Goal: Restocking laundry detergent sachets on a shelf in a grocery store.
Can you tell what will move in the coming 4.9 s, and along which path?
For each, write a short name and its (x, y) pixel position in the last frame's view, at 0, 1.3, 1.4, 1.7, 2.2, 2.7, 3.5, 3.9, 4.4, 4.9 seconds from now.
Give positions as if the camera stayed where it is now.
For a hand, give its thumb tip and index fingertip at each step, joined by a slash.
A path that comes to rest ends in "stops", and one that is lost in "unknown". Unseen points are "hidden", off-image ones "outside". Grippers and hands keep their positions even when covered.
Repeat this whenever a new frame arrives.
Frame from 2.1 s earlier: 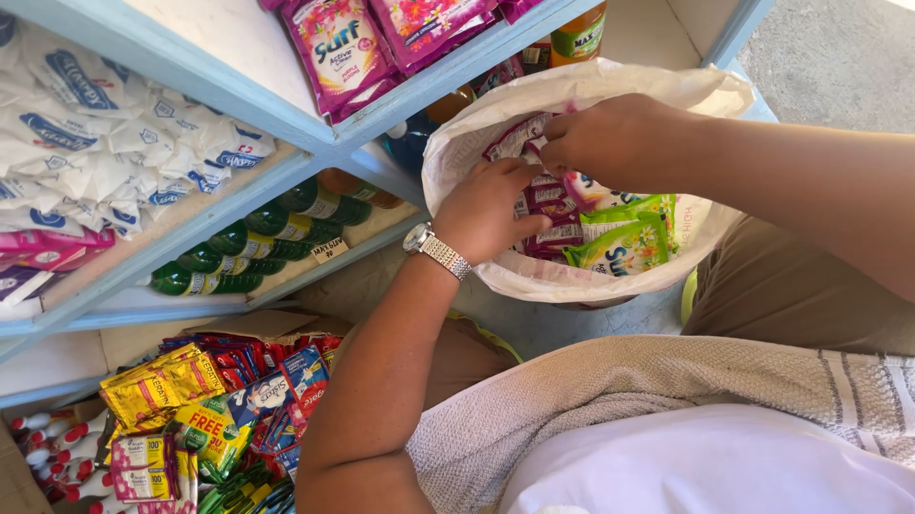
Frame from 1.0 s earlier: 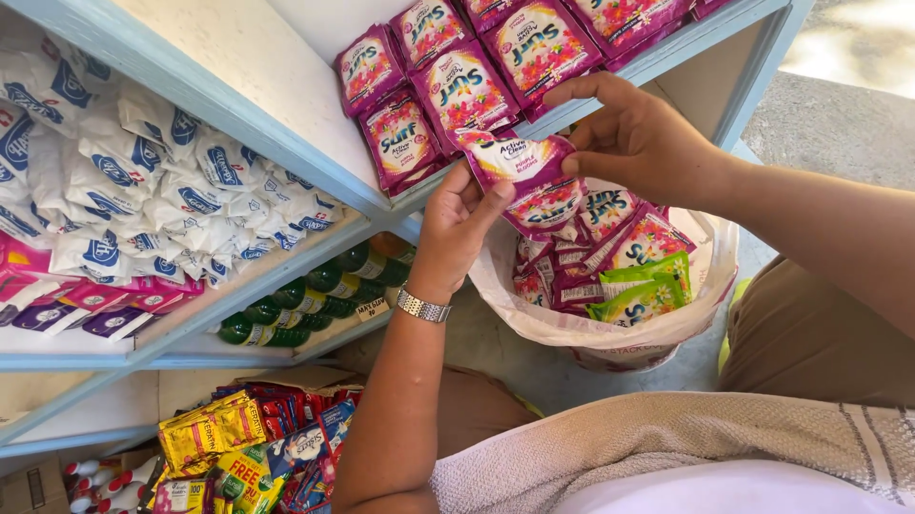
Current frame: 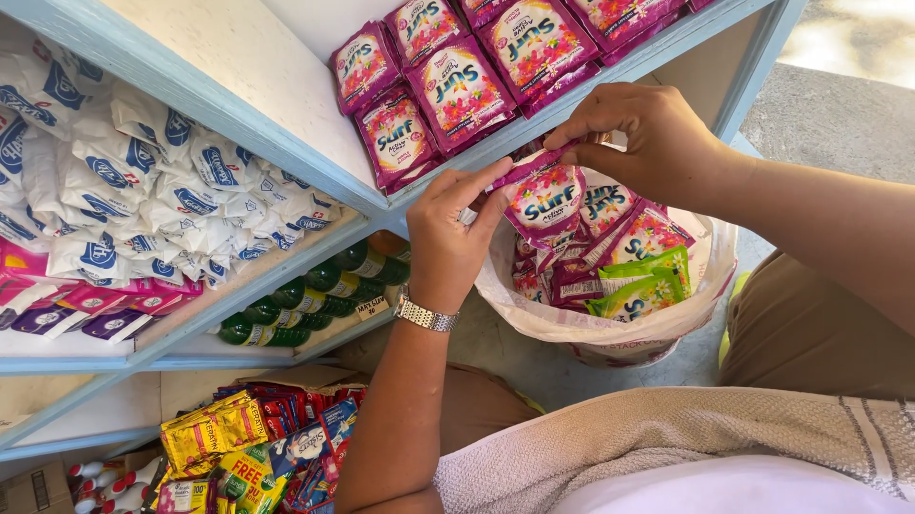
purple Surf detergent twin sachet: (543, 197) (583, 167) (587, 162) (588, 174) (557, 214) (504, 191) (513, 195) (514, 170) (540, 151) (581, 140)
left hand: (513, 189)/(505, 158) (583, 242)/(586, 225) (587, 245)/(591, 225) (586, 243)/(597, 221) (482, 165)/(570, 170) (477, 170)/(492, 161) (489, 173)/(508, 163) (527, 187)/(513, 156) (485, 162)/(497, 151) (526, 173)/(533, 165)
right hand: (571, 161)/(555, 139) (594, 85)/(573, 81) (597, 77)/(576, 70) (590, 80)/(572, 76) (579, 188)/(532, 163) (574, 257)/(505, 214) (546, 207)/(531, 150) (558, 175)/(550, 139) (594, 132)/(584, 102) (633, 95)/(629, 61)

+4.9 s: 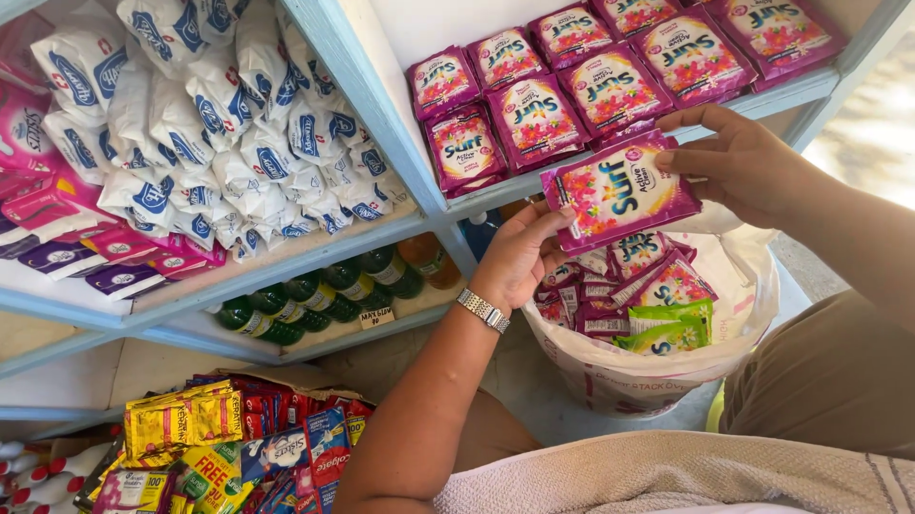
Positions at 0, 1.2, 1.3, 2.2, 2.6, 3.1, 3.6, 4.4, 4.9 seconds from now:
purple Surf detergent twin sachet: (619, 190) (469, 134) (468, 139) (468, 148) stops
purple Surf detergent sachet: (639, 253) (639, 253) (639, 253) (639, 253) (639, 253) hidden hidden (622, 263) (626, 243)
left hand: (562, 211)/(566, 206) (482, 184)/(484, 189) (482, 186)/(485, 188) (466, 197)/(476, 190) (597, 254)/(603, 240) (614, 377)/(599, 363) (613, 325)/(597, 320) (593, 294)/(585, 276) (570, 225)/(593, 250)
right hand: (668, 160)/(664, 132) (460, 96)/(443, 76) (454, 103)/(435, 87) (460, 142)/(447, 132) (541, 202)/(520, 190) (638, 272)/(622, 260) (654, 289)/(616, 261) (628, 254)/(602, 245) (629, 239)/(616, 220)

